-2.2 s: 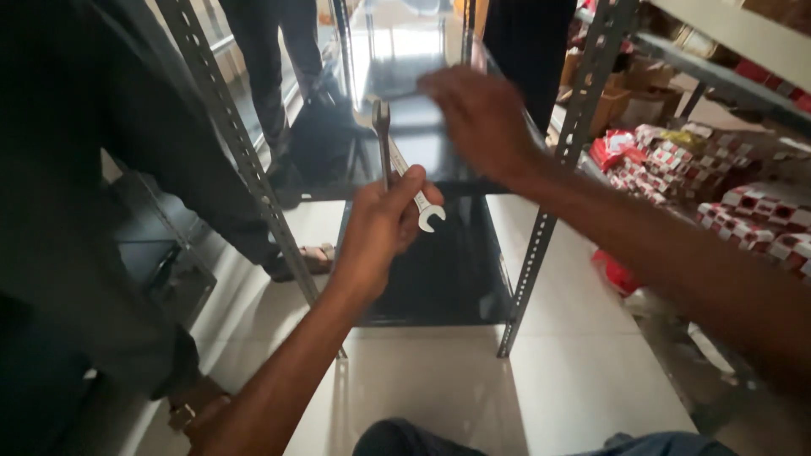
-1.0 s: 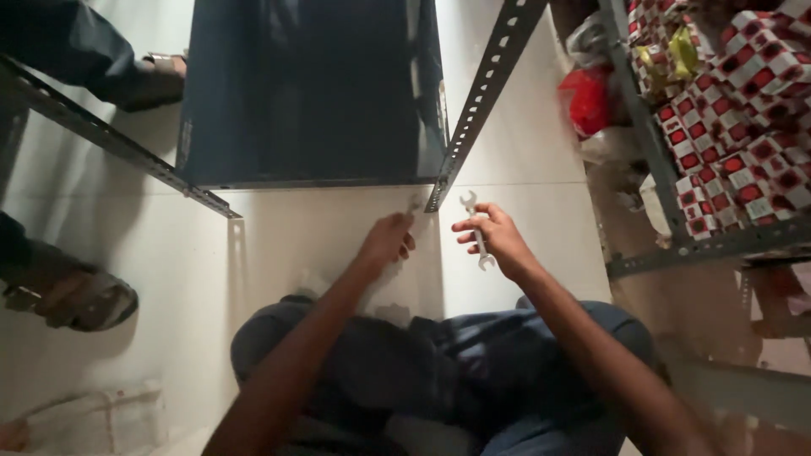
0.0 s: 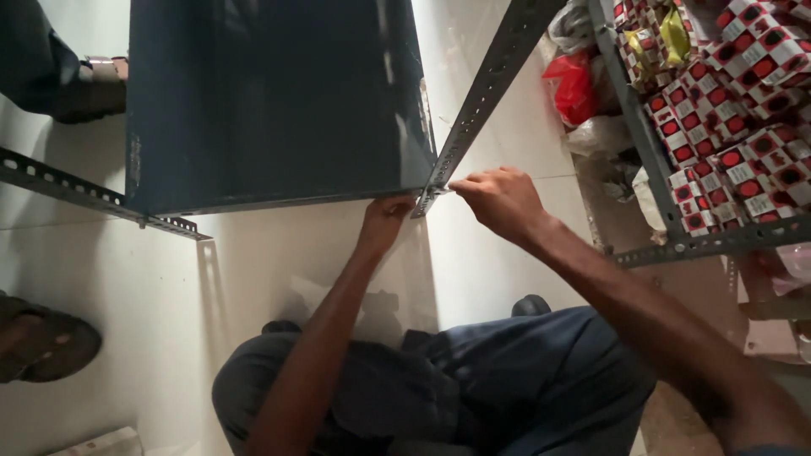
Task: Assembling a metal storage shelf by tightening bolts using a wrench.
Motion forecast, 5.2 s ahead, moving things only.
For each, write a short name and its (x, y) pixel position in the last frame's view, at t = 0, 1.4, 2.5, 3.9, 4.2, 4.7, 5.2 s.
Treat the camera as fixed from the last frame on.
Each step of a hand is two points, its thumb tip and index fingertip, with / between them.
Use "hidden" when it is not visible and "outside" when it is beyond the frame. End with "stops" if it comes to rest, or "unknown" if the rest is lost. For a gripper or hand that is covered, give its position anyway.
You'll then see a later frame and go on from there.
silver open-ended wrench: (454, 189) (457, 200) (467, 193) (468, 207) (465, 168) (460, 167) (458, 164)
left hand: (409, 207)/(412, 203) (407, 209)/(407, 199) (407, 200)/(406, 199) (418, 193)/(425, 187) (415, 198)/(431, 187) (415, 196)/(432, 183) (415, 192)/(434, 180)
right hand: (461, 189)/(451, 187) (452, 198)/(473, 206) (472, 209)/(463, 180) (461, 190)/(460, 164) (470, 163)/(461, 167) (463, 167)/(458, 161) (467, 157)/(457, 164)

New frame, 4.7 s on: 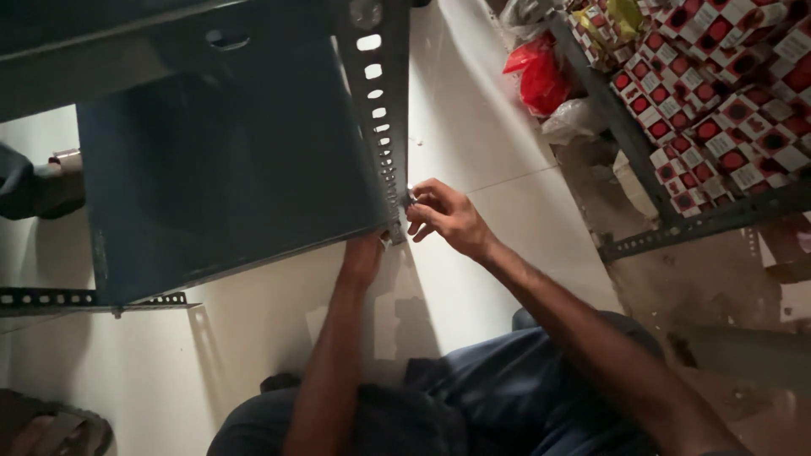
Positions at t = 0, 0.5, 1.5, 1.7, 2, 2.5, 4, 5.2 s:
silver open-ended wrench: (412, 206) (408, 204) (416, 212) (417, 214) (419, 216) (428, 245) hidden hidden
left hand: (382, 233)/(397, 216) (381, 230)/(397, 214) (391, 227)/(393, 218) (389, 229)/(393, 224) (388, 227)/(400, 217) (382, 235)/(402, 214) (390, 214)/(392, 204) (392, 217)/(391, 207)
right hand: (415, 206)/(409, 200) (415, 197)/(409, 202) (404, 178)/(409, 169) (412, 188)/(406, 195) (421, 213)/(414, 207) (423, 231)/(425, 215) (419, 234)/(416, 191) (415, 224)/(414, 186)

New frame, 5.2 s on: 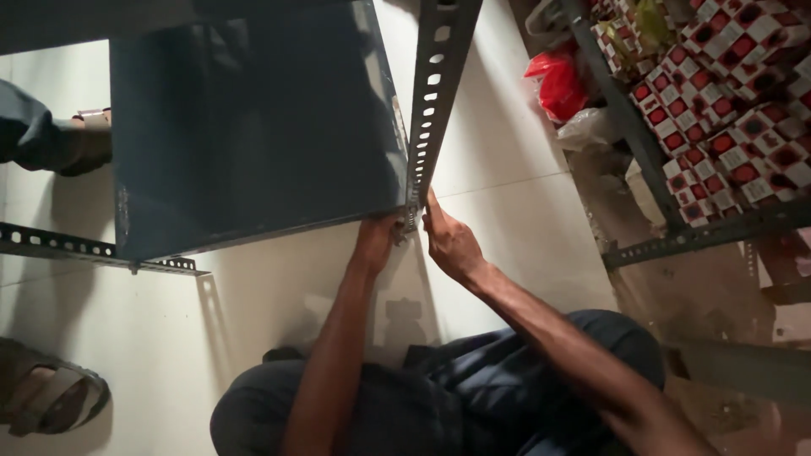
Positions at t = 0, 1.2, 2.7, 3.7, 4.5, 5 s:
silver open-ended wrench: hidden (435, 248) (452, 221) stops
silver open-ended wrench: hidden (391, 226) (411, 220) hidden hidden hidden
left hand: (400, 210)/(400, 201) (354, 206)/(399, 195) (383, 215)/(379, 208) (376, 193)/(379, 188) (404, 203)/(401, 185) (405, 205)/(401, 181)
right hand: (425, 217)/(427, 179) (422, 247)/(421, 251) (437, 219)/(435, 221) (449, 225)/(441, 232) (446, 225)/(438, 232) (451, 221)/(442, 213)

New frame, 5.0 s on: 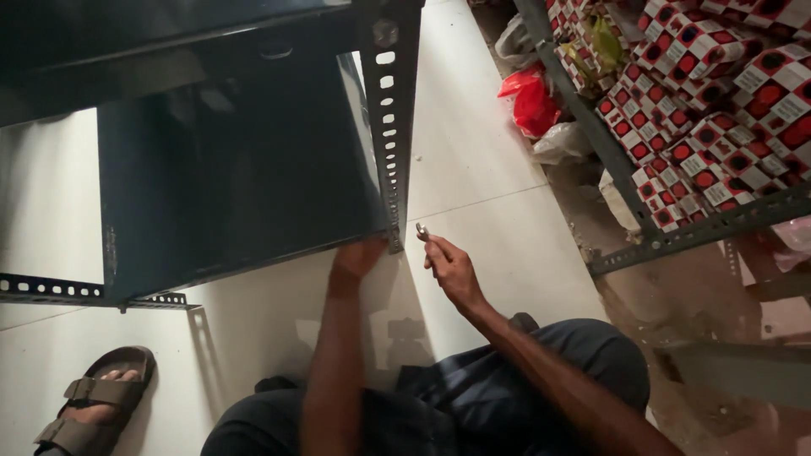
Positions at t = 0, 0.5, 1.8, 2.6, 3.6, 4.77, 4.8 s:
silver open-ended wrench: (431, 251) (428, 247) outside (431, 449) (426, 440) (434, 309) (425, 310)
silver open-ended wrench: hidden hidden outside outside outside (312, 299) (315, 296)
left hand: (385, 231)/(378, 208) (385, 233)/(377, 216) outside (414, 453)/(414, 428) outside/(418, 445) (312, 299)/(323, 291) (314, 296)/(323, 288)
right hand: (429, 245)/(419, 237) (424, 248)/(417, 237) outside (418, 435)/(388, 385) (416, 423)/(386, 373) (425, 287)/(413, 284) (415, 285)/(404, 281)

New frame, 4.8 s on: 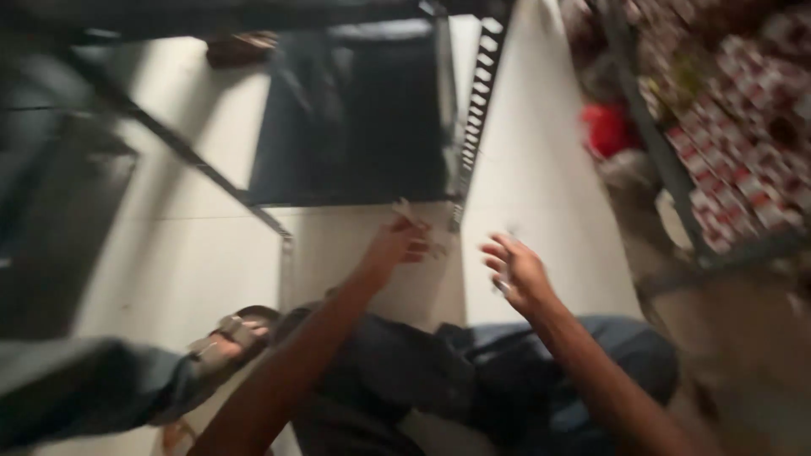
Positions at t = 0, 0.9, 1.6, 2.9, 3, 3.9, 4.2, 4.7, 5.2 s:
silver open-ended wrench: (507, 262) (481, 209) (475, 214) (475, 221) (478, 220) (481, 217) (478, 207) (472, 213) (475, 220)
left hand: (420, 226)/(425, 225) (405, 190)/(409, 183) (424, 192)/(433, 192) (428, 183)/(447, 174) (428, 185)/(447, 176) (428, 183)/(442, 177) (434, 187)/(445, 184) (434, 137)/(449, 131) (430, 170)/(445, 165)
right hand: (503, 237)/(491, 236) (479, 194)/(472, 188) (475, 196)/(466, 187) (472, 197)/(464, 190) (475, 197)/(466, 190) (481, 204)/(472, 195) (480, 201)/(473, 187) (478, 205)/(471, 194) (475, 203)/(467, 193)

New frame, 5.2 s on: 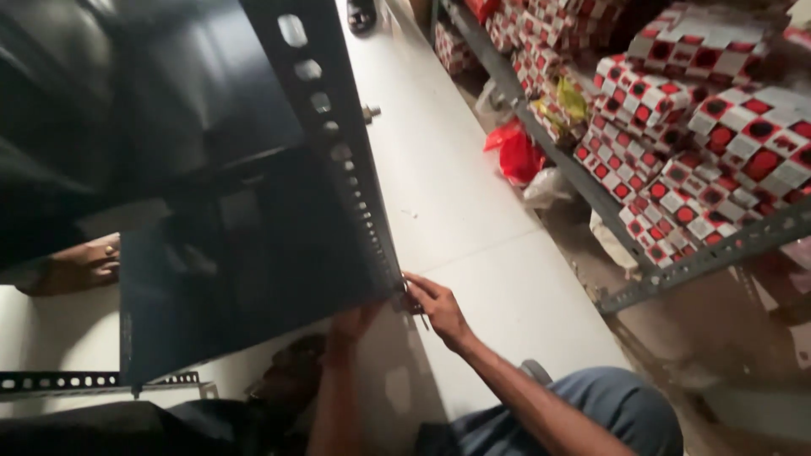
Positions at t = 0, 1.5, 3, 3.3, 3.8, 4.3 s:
left hand: (355, 263)/(369, 252) (366, 277)/(382, 268) (384, 279)/(389, 274) stops
right hand: (411, 287)/(401, 276) (414, 284)/(404, 276) (412, 279)/(406, 286) (412, 278)/(414, 291) (416, 289)/(406, 284) (415, 300)/(411, 304)

